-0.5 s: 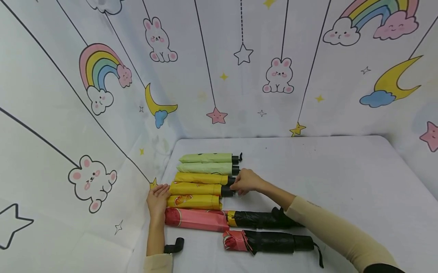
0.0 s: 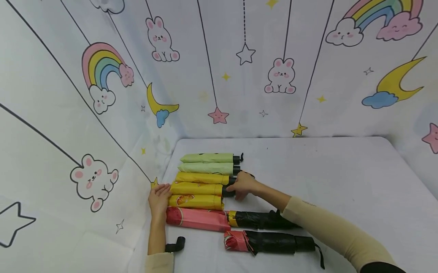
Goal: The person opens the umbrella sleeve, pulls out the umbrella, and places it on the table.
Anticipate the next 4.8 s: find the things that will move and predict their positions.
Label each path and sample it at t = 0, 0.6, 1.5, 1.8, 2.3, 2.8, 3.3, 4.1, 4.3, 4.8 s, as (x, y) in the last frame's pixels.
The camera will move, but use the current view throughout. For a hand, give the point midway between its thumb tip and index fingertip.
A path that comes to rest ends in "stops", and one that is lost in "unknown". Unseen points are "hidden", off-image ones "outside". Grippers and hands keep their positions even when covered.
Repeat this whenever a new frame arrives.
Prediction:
right hand: (233, 193) (231, 188) (225, 187) (225, 187) (224, 187) (226, 185) (227, 185) (231, 184) stops

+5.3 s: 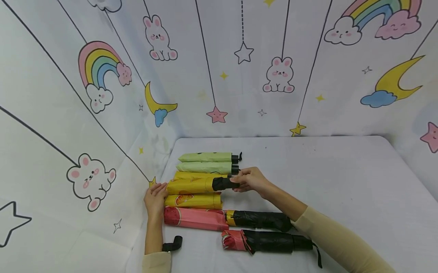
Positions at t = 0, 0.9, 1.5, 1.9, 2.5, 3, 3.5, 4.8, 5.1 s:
black and yellow folded umbrella: (224, 184) (225, 183) (227, 184) (228, 184) (228, 184) (229, 184) (230, 184) (234, 185) (234, 185)
right hand: (234, 182) (237, 181) (240, 182) (242, 183) (243, 183) (245, 182) (247, 182) (253, 183) (253, 183)

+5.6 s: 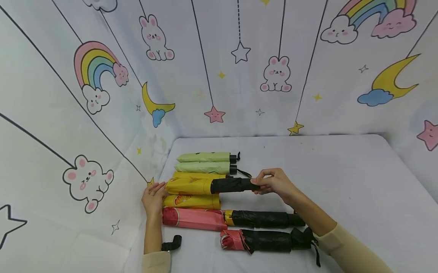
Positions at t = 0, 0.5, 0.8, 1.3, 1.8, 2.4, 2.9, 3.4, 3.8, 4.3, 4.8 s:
black and yellow folded umbrella: (233, 185) (235, 185) (237, 185) (239, 184) (243, 184) (248, 184) (256, 184) (261, 194) (261, 201) stops
right hand: (254, 183) (259, 184) (262, 184) (268, 184) (275, 185) (282, 185) (291, 186) (299, 193) (298, 199) (296, 201) (292, 196)

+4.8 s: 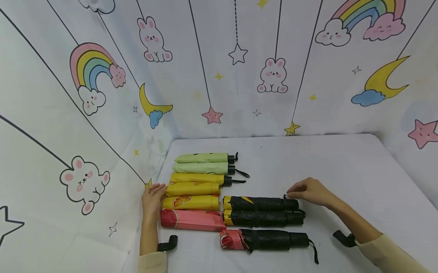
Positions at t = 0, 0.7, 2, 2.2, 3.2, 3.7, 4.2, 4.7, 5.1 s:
black and yellow folded umbrella: (228, 181) (228, 181) (228, 181) (228, 181) (226, 180) (225, 180) (224, 176) (222, 174) (222, 173)
left hand: (162, 187) (160, 181) (163, 174) (165, 174) (170, 175) (170, 177) stops
right hand: (290, 195) (271, 181) (239, 175) (237, 176) (230, 185) (230, 186) (224, 177) (222, 173) (223, 173)

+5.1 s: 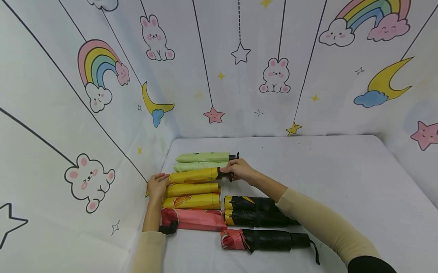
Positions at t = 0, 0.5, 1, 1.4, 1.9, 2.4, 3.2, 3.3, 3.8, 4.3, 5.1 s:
black and yellow folded umbrella: (223, 173) (224, 173) (225, 172) (226, 171) (227, 171) (229, 171) (231, 171) (231, 171) (233, 171) (234, 171) (238, 171)
right hand: (224, 172) (226, 171) (229, 170) (232, 169) (234, 168) (239, 168) (243, 169) (244, 168) (246, 169) (251, 169) (260, 169)

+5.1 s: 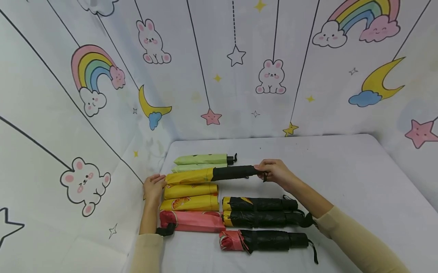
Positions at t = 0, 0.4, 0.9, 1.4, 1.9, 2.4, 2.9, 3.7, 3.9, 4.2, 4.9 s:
black and yellow folded umbrella: (235, 172) (237, 173) (240, 172) (246, 173) (251, 175) (257, 179) (256, 186) (257, 192) stops
right hand: (257, 170) (263, 171) (267, 170) (275, 170) (282, 173) (288, 178) (288, 184) (287, 193) (287, 193) (281, 186) (260, 175)

